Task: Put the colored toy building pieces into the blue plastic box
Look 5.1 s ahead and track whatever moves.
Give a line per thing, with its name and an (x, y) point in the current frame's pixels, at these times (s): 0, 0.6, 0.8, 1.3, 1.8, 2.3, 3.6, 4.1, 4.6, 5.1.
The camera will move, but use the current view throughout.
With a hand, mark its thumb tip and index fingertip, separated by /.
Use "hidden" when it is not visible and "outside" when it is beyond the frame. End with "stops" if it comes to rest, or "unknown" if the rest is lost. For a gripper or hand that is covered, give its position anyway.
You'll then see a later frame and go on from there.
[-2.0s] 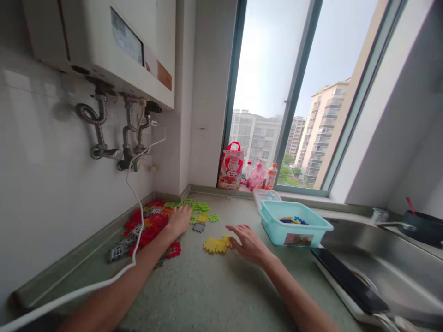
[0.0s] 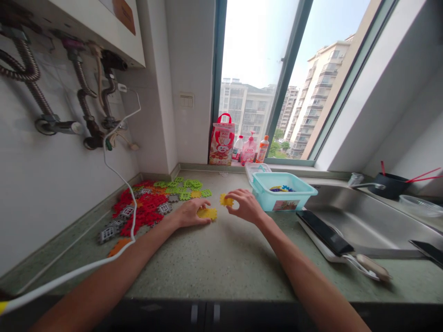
yellow building pieces: (207, 213) (208, 215) (206, 217) (224, 208) (219, 211) (217, 213) (275, 186) stops
gray square frame piece: (194, 209) (194, 209) (194, 209) (194, 209) (194, 209) (194, 209) (194, 209) (194, 209) (202, 210) (211, 210)
left hand: (210, 221)/(210, 207) (213, 222)/(214, 203) (201, 199)/(202, 193) (203, 206)/(202, 204) (193, 199)/(195, 200) (134, 194)/(135, 194) (178, 204)/(173, 188) (166, 195)/(170, 191) (180, 233)/(178, 225) (182, 206)/(177, 197)
right hand: (229, 205)/(225, 199) (255, 182)/(253, 179) (208, 223)/(205, 210) (224, 212)/(220, 210) (216, 214)/(213, 211) (217, 219)/(212, 218) (205, 226)/(204, 208) (210, 221)/(209, 209) (210, 222)/(204, 213) (213, 217)/(214, 216)

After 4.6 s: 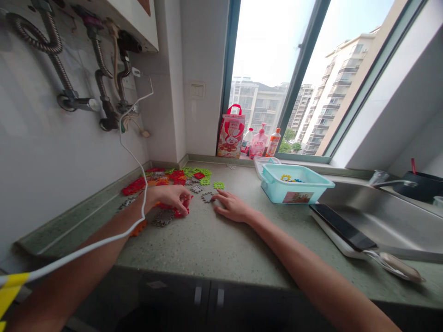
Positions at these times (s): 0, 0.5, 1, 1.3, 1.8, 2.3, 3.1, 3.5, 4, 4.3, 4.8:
gray square frame piece: (208, 197) (218, 199) (220, 200) (232, 195) (219, 201) (231, 195) (229, 188) (224, 200) (231, 185) (290, 158) hidden
gray building piece: (196, 188) (196, 188) (200, 192) (213, 202) (211, 200) (227, 195) (228, 188) (222, 201) (231, 186) (289, 159) hidden
gray lattice tile: hidden hidden hidden hidden hidden hidden (217, 219) (203, 202) (205, 201) (207, 201) (214, 205)
left hand: (186, 215)/(184, 208) (189, 191)/(184, 183) (205, 198)/(200, 188) (209, 209)/(214, 191) (204, 198)/(198, 195) (199, 184)/(196, 182) (217, 216)/(223, 218) (201, 197)/(206, 199) (203, 197)/(208, 199) (204, 198)/(210, 200) (205, 203)/(217, 196)
right hand: (216, 208)/(210, 200) (219, 204)/(220, 203) (220, 204)/(223, 203) (225, 194)/(228, 193) (212, 205)/(215, 203) (229, 199)/(229, 197) (230, 193)/(227, 188) (219, 206)/(219, 202) (234, 191)/(230, 186) (284, 163)/(287, 159) (223, 199)/(220, 191)

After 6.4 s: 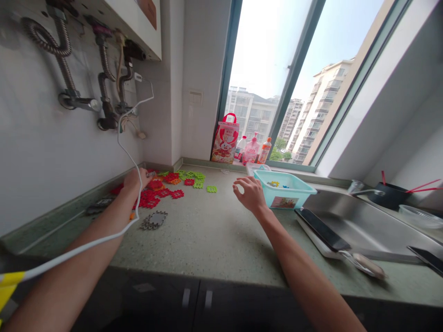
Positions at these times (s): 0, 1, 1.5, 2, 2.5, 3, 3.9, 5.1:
gray square piece: hidden (163, 169) (216, 194) (251, 169) hidden hidden hidden hidden
gray open frame pieces: (154, 220) (154, 220) (154, 220) (154, 220) (154, 220) (154, 221) (230, 196) (224, 212)
gray lattice tiles: (104, 219) (104, 219) (104, 219) (104, 219) (101, 218) (101, 218) (212, 220) (212, 218)
left hand: (153, 177)/(147, 177) (163, 171)/(161, 167) (215, 192)/(212, 193) (206, 199)/(207, 189) (99, 221)/(106, 202) (96, 224)/(105, 208) (200, 227)/(222, 219) (208, 223)/(210, 213)
right hand: (234, 185)/(234, 185) (231, 190)/(228, 186) (217, 201)/(213, 186) (251, 177)/(255, 165) (233, 187)/(232, 177) (152, 228)/(146, 222) (229, 201)/(223, 195) (228, 217)/(221, 207)

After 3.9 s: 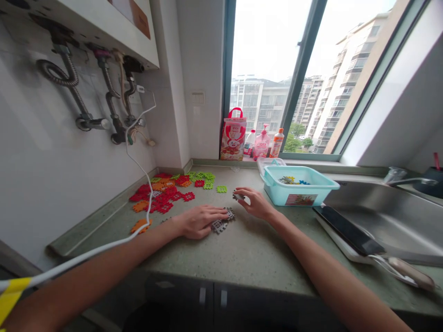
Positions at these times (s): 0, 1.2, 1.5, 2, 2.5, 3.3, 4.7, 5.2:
gray open frame pieces: (239, 196) (235, 214) (236, 210) (287, 167) hidden hidden hidden hidden
gray lattice tiles: (221, 222) (221, 218) (220, 215) (222, 216) (222, 215) (228, 208) (284, 165) hidden
gray toothed piece: hidden hidden hidden hidden hidden (189, 218) (285, 166) hidden
left hand: (210, 230)/(232, 221) (218, 225)/(220, 214) (218, 223)/(219, 213) (219, 221)/(219, 212) (222, 214)/(222, 207) (195, 215)/(198, 209) (167, 191)/(153, 186) (174, 182)/(164, 174)
right hand: (239, 201)/(232, 195) (238, 218)/(230, 208) (239, 215)/(231, 206) (281, 171)/(288, 163) (232, 213)/(227, 204) (233, 212)/(230, 208) (283, 168)/(288, 162) (281, 167)/(282, 166)

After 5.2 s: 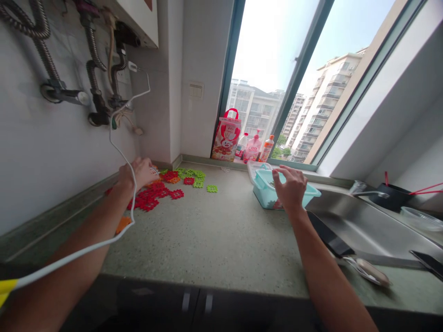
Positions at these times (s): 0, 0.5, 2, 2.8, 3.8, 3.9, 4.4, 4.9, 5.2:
green building pieces: hidden hidden hidden (216, 202) (212, 222) (212, 223) (225, 191) (224, 196) (216, 202)
green building pieces: hidden hidden hidden hidden (204, 199) (204, 199) (210, 209) (206, 206) (203, 202)
left hand: (162, 177)/(151, 167) (212, 226)/(219, 189) (212, 190)/(206, 173) (220, 194)/(215, 182) (209, 205)/(211, 199) (209, 205)/(211, 199) (214, 215)/(221, 212) (210, 212)/(218, 209) (204, 208)/(215, 194)
right hand: (275, 172)/(275, 171) (213, 217)/(206, 215) (225, 201)/(220, 198) (219, 208)/(220, 191) (216, 231)/(214, 225) (216, 232)/(212, 223) (225, 192)/(228, 190) (223, 199)/(223, 196) (220, 207)/(217, 199)

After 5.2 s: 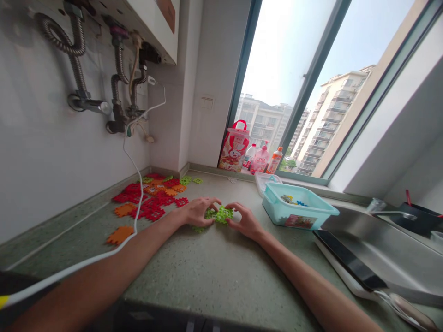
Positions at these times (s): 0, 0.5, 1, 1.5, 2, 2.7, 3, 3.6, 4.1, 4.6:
green building pieces: (224, 215) (229, 208) (285, 187) hidden hidden hidden hidden hidden hidden hidden
green building pieces: (210, 214) (212, 215) (213, 215) (217, 218) (225, 216) (224, 216) (217, 214) (199, 222) (268, 184) hidden
green lattice tile: hidden (199, 228) (199, 228) (199, 228) (199, 228) (199, 228) (199, 228) (198, 226) (269, 186) hidden
green square tile: hidden hidden hidden hidden (209, 205) (199, 205) (200, 205) (203, 204) (204, 204) (215, 214)
red square tile: (181, 202) (181, 202) (181, 202) (181, 202) (187, 206) (195, 213) (202, 212) (205, 208) (200, 211) (207, 222)
left hand: (212, 221)/(224, 206) (212, 221)/(224, 206) (213, 220)/(221, 212) (217, 224)/(221, 211) (204, 205)/(206, 208) (193, 202)/(204, 202) (200, 203)/(208, 199) (201, 200)/(205, 198) (201, 198)/(197, 199) (211, 209)/(215, 206)
right hand: (228, 220)/(225, 211) (232, 214)/(228, 208) (283, 189)/(288, 186) (265, 193)/(267, 188) (229, 222)/(224, 215) (226, 222)/(224, 215) (220, 221)/(218, 214) (193, 232)/(200, 220) (267, 190)/(268, 184) (266, 193)/(263, 190)

